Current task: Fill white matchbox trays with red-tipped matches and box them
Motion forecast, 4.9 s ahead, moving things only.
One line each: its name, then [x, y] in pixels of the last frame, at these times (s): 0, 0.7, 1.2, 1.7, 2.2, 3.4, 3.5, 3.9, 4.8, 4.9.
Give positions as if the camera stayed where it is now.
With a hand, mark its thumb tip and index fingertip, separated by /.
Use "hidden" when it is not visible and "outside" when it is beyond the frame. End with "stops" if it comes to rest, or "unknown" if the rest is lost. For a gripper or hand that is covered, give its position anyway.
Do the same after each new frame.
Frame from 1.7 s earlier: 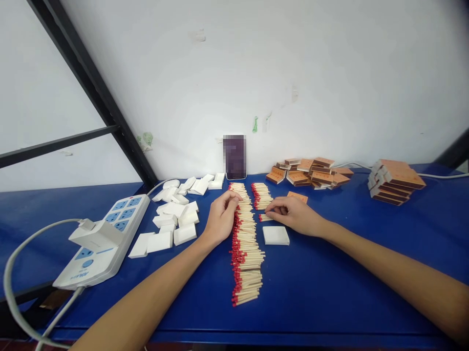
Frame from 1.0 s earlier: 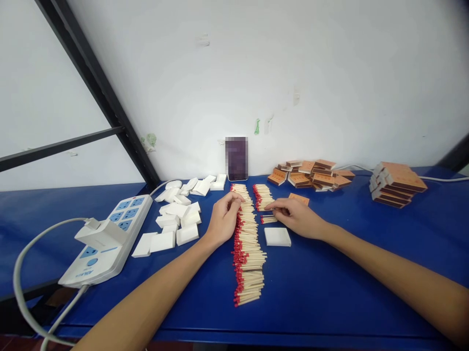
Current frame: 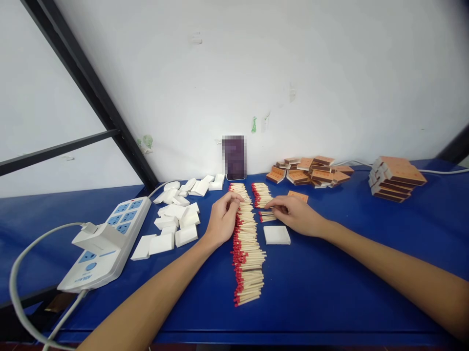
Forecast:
right hand: [273, 210]/[264, 212] [273, 208]/[267, 213] [274, 209]/[269, 213] [271, 208]/[268, 211] [268, 209]/[268, 215] [269, 218]/[266, 221] [269, 218]/[266, 221] [270, 215]/[267, 219] [275, 217]/[275, 220] [275, 217]/[277, 220]

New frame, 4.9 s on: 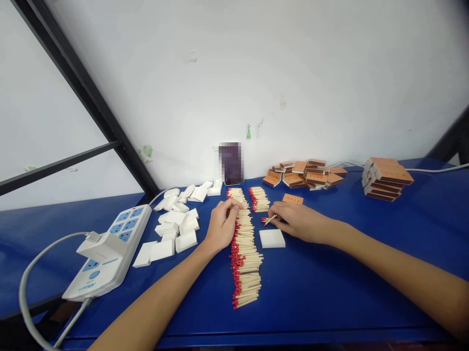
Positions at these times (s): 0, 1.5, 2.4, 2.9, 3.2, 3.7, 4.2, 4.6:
small bunch of red-tipped matches: [269, 219] [269, 235] [271, 240] [273, 241] stops
red-tipped match: hidden [267, 219] [267, 219] [267, 219] [267, 219] [267, 219] [268, 219] [277, 216]
right hand: [272, 220]/[274, 223] [273, 236]/[278, 244] [274, 248]/[275, 243] [278, 245]/[281, 252] [280, 244]/[275, 251] [276, 243]/[273, 244] [274, 219]/[271, 221] [282, 216]/[287, 221]

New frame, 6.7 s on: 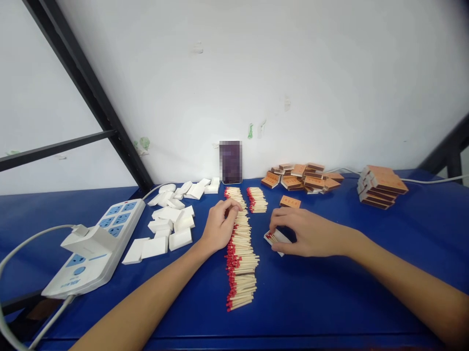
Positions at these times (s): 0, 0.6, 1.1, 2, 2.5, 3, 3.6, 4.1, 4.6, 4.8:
right hand: [273, 248]/[276, 240] [276, 246]/[274, 246] [275, 253]/[267, 244] [269, 218]/[261, 217] [269, 219]/[261, 218] [269, 219]/[258, 214] [268, 217]/[265, 220] stops

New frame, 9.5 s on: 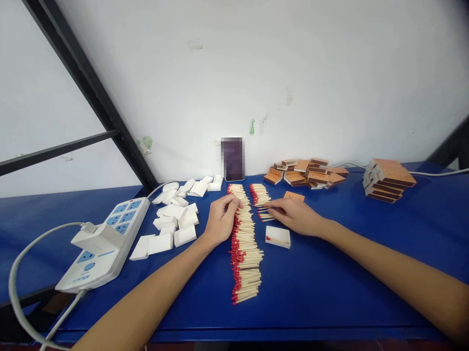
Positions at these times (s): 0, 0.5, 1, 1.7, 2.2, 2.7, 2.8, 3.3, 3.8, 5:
right hand: [269, 211]/[260, 208] [270, 210]/[264, 212] [270, 210]/[260, 207] [270, 211]/[263, 212] [270, 215]/[262, 210] [268, 213]/[262, 208] [268, 212]/[262, 208] [267, 209]/[270, 212] [266, 209]/[264, 214] [276, 218]/[273, 222]

